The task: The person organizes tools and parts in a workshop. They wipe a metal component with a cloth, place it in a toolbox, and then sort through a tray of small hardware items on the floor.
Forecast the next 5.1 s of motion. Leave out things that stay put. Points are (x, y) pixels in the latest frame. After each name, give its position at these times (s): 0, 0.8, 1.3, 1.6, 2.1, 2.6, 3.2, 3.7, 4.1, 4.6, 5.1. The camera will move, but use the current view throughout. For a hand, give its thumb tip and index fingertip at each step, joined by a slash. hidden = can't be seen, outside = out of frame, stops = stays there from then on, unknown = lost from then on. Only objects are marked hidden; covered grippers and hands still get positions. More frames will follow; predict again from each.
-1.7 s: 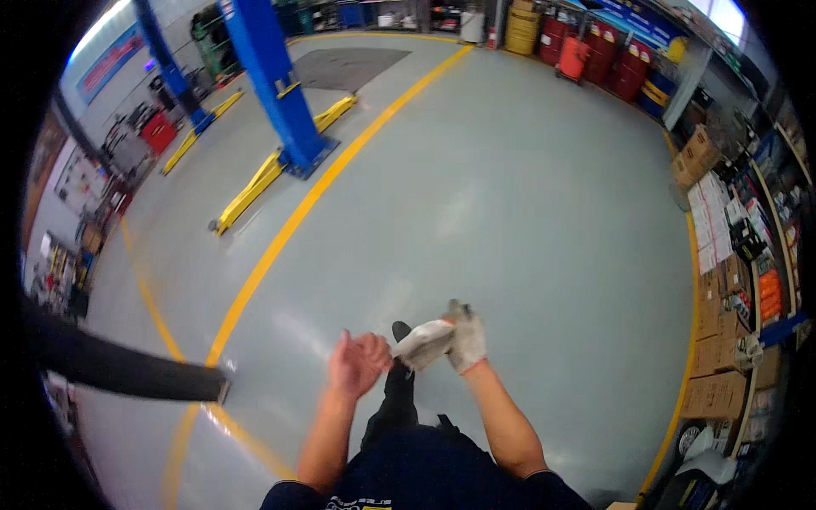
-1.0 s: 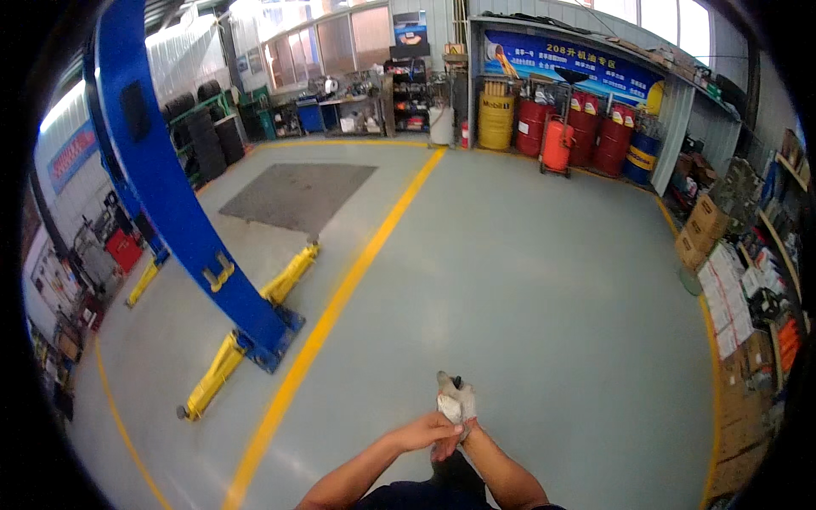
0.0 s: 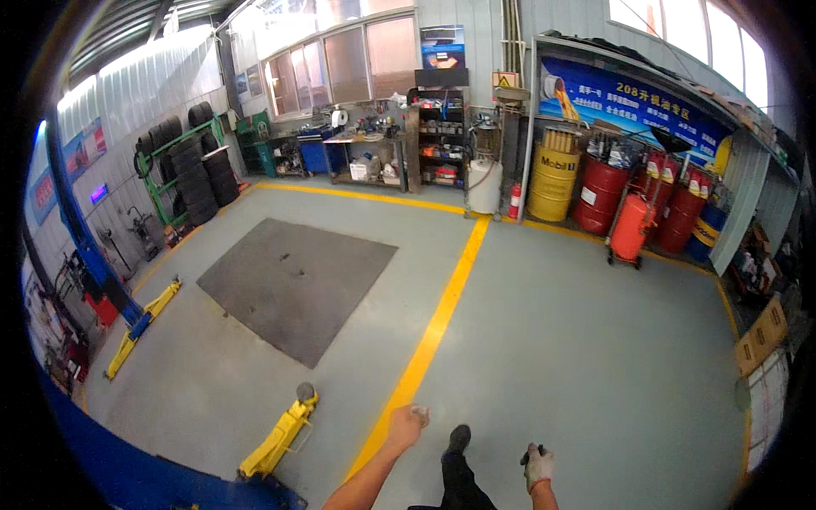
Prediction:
long dark bolt: (530, 455) (469, 280) (450, 217) (442, 191) (432, 160) (420, 143) (422, 142) (419, 166) (414, 173) stops
white wiping cloth: (421, 414) (368, 265) (316, 189) (316, 189) hidden hidden hidden hidden hidden hidden hidden
left hand: (418, 416)/(420, 422) (367, 239)/(361, 245) (376, 233)/(372, 238) (379, 228)/(376, 233) (404, 167)/(404, 170) (420, 144)/(419, 145) (421, 141)/(420, 143) (416, 164)/(416, 166) (412, 172)/(411, 173) (410, 168)/(410, 169) (414, 178)/(413, 178)
right hand: (529, 444)/(523, 455) (468, 273)/(468, 281) (469, 258)/(467, 263) (453, 217)/(453, 221) (434, 157)/(434, 161) (423, 141)/(423, 144) (425, 141)/(425, 143) (424, 165)/(424, 167) (425, 182)/(426, 183) (427, 189)/(427, 190) (438, 200)/(439, 203)

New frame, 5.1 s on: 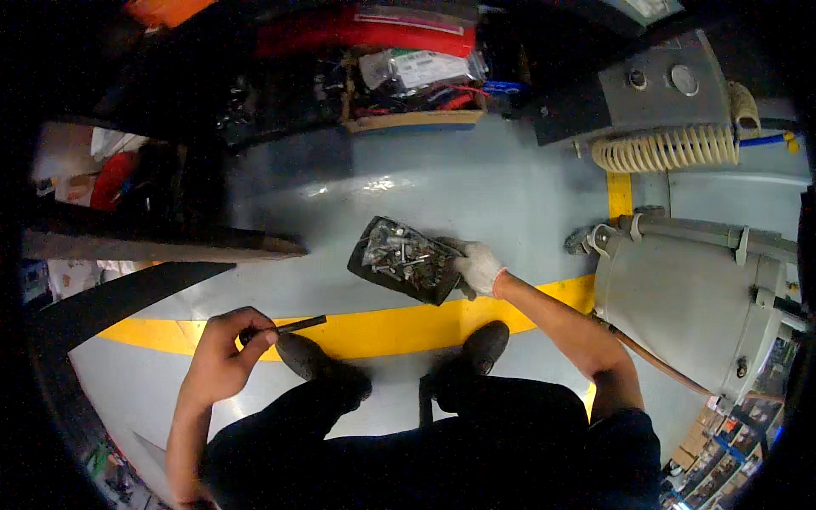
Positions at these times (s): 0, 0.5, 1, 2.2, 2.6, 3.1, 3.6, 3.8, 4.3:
long dark bolt: (286, 328) (331, 319) (332, 318) (324, 315) (328, 309) (339, 306) stops
black tray of nuts and bolts: (403, 259) (414, 262) (414, 262) (418, 264) (444, 282) stops
left hand: (272, 336)/(267, 337) (317, 326)/(312, 325) (317, 323)/(308, 325) (307, 323)/(298, 327) (306, 317)/(300, 320) (321, 311)/(313, 312) (320, 319)/(311, 321) stops
right hand: (452, 259)/(451, 256) (481, 241)/(476, 242) (443, 259)/(436, 245) (409, 279)/(393, 271) (441, 299)/(434, 292) (456, 293)/(454, 283) (451, 280)/(449, 274) (459, 287)/(458, 281) (456, 294)/(445, 282)

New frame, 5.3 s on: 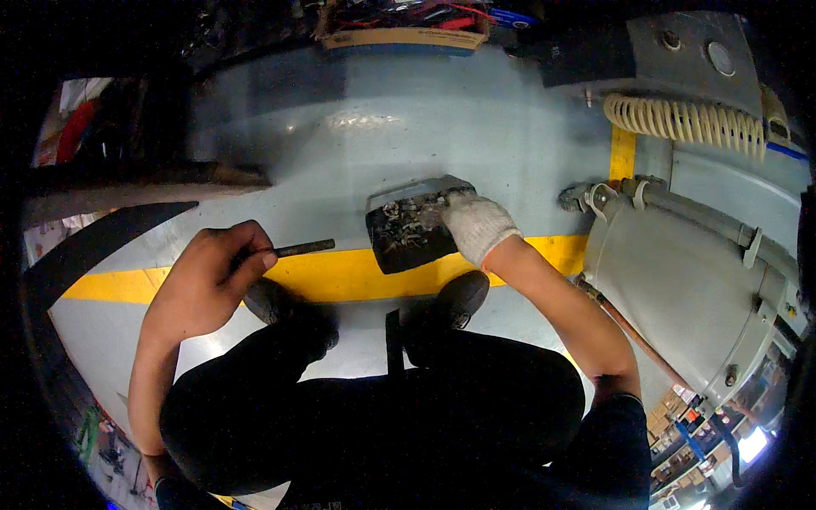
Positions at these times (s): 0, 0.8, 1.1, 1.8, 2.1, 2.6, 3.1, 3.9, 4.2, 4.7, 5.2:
long dark bolt: (292, 250) (292, 249) (296, 252) (299, 252) (304, 254) (362, 262) (363, 258) (367, 282) (361, 278) (351, 250) (346, 245)
dull metal nut: hidden hidden hidden hidden hidden (412, 255) (402, 256) (393, 277) (390, 280) hidden hidden
left hand: (267, 255)/(254, 261) (265, 258)/(257, 261) (271, 262)/(262, 263) (273, 262)/(264, 264) (275, 264)/(269, 264) (345, 269)/(337, 267) (342, 265)/(336, 266) (347, 287)/(340, 292) (350, 279)/(340, 284) (336, 249)/(323, 270) (329, 253)/(321, 259)
right hand: (456, 227)/(449, 219) (470, 249)/(464, 246) (472, 246)/(470, 241) (428, 209)/(434, 212) (424, 220)/(433, 214) (412, 269)/(407, 251) (397, 268)/(395, 250) (395, 283)/(393, 269) (397, 289)/(393, 275) (426, 221)/(426, 219) (419, 234)/(425, 225)

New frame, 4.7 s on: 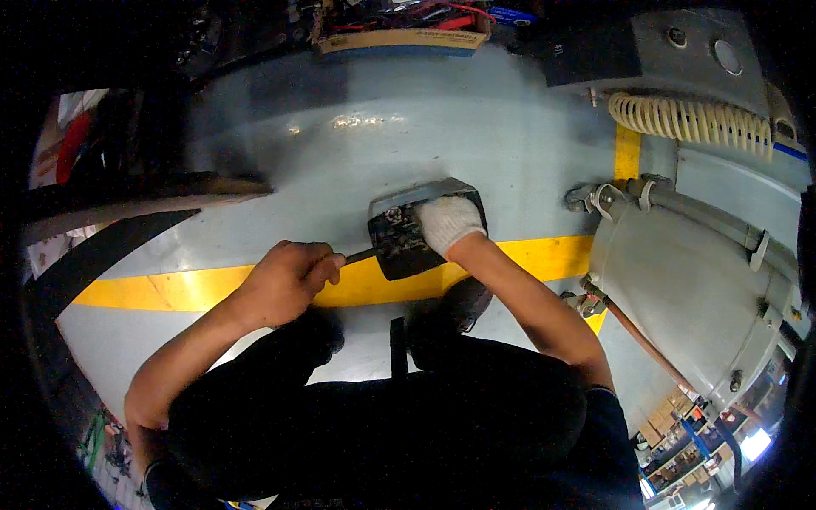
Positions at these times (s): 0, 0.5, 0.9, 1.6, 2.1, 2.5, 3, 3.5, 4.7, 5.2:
long dark bolt: (353, 259) (347, 254) (362, 252) (370, 252) (359, 252) (343, 243) (329, 242) (315, 236) hidden hidden
silver flange nut: hidden hidden (430, 249) (410, 245) (412, 252) (429, 226) (453, 193) (474, 163) hidden hidden
left hand: (337, 258)/(325, 278) (330, 263)/(323, 268) (349, 266)/(342, 262) (349, 263)/(340, 268) (350, 265)/(338, 256) (337, 254)/(324, 249) (319, 255)/(311, 248) (309, 253)/(304, 251) (338, 319)/(352, 286) (346, 292)/(366, 263)
right hand: (429, 224)/(429, 222) (422, 238)/(428, 229) (421, 252)/(412, 243) (410, 255)/(404, 232) (416, 252)/(410, 239) (435, 229)/(432, 237) (459, 115)/(460, 104) (454, 172)/(453, 161) (279, 315)/(252, 244) (273, 253)/(250, 192)

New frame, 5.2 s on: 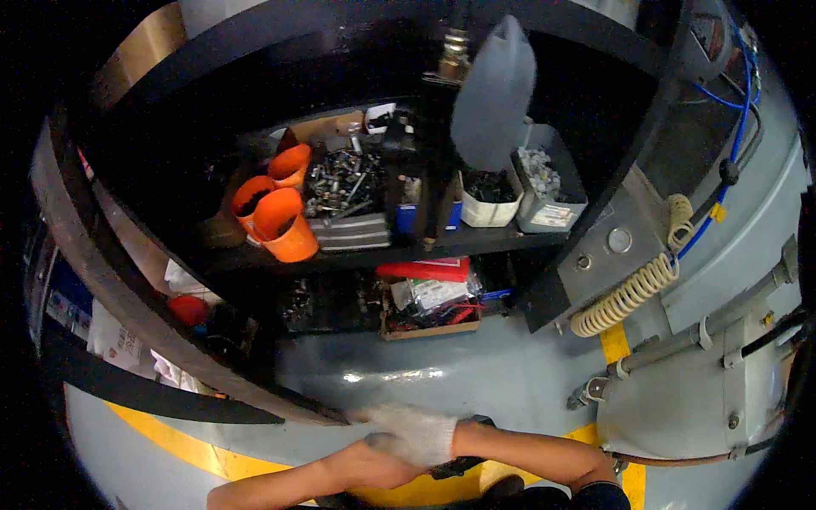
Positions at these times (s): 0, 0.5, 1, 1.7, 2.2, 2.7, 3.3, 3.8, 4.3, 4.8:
long dark bolt: hidden (420, 477) hidden hidden hidden hidden hidden hidden hidden (346, 326)
left hand: (408, 470)/(420, 456) (395, 487)/(399, 474) (429, 476)/(423, 470) (431, 466)/(430, 455) (434, 463)/(434, 452) (435, 466)/(438, 456) (440, 459)/(436, 459) (442, 461)/(439, 454) (429, 441)/(422, 436) (352, 334)/(352, 326)
right hand: (375, 439)/(362, 413) (412, 348)/(409, 334) (354, 265)/(351, 229) (361, 180)/(366, 157) (385, 146)/(387, 134) (369, 210)/(376, 205) (387, 150)/(388, 144) (375, 206)/(363, 196) (379, 208)/(376, 196) (377, 243)/(399, 210)

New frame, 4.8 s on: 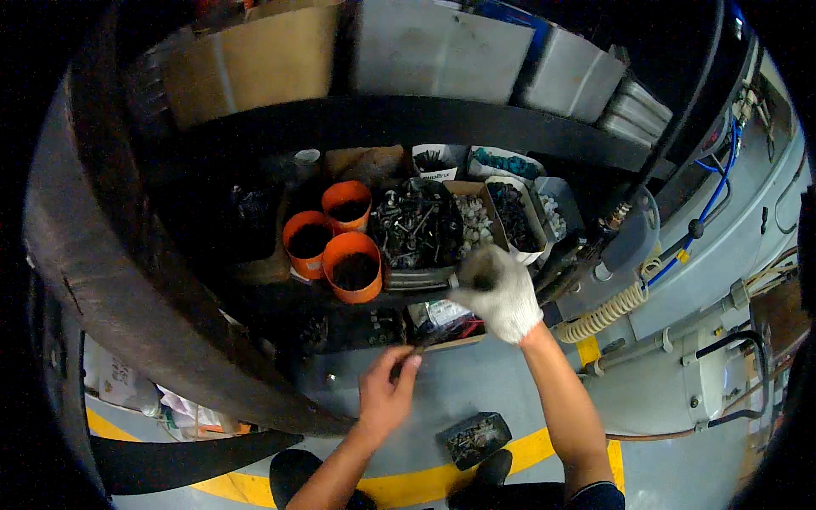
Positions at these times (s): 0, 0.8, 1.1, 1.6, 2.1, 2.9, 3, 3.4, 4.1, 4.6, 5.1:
long dark bolt: (411, 357) (431, 373) (431, 370) (430, 370) (440, 370) (431, 367) (431, 366) (434, 365) (424, 357) (449, 364) (459, 372)
small metal nut: (454, 283) (459, 365) (459, 363) (451, 362) (460, 362) hidden hidden hidden hidden hidden hidden
silver hex nut: hidden hidden hidden hidden hidden hidden hidden hidden (473, 325) (481, 350) (481, 366)
left hand: (419, 364)/(414, 356) (432, 379)/(429, 372) (431, 374)/(428, 370) (421, 365)/(425, 381) (431, 370)/(427, 386) (435, 373)/(431, 372) (436, 373)/(432, 371) (441, 371)/(438, 369) (429, 364)/(428, 356) (452, 371)/(449, 361) (457, 378)/(452, 374)
right hand: (454, 292)/(465, 262) (461, 379)/(460, 361) (462, 374)/(458, 354) (458, 370)/(452, 353) (467, 369)/(464, 355) (471, 233)/(469, 218) (471, 231)/(471, 222) (461, 214)/(460, 203) (477, 332)/(476, 305) (483, 358)/(485, 337) (485, 375)/(486, 364)

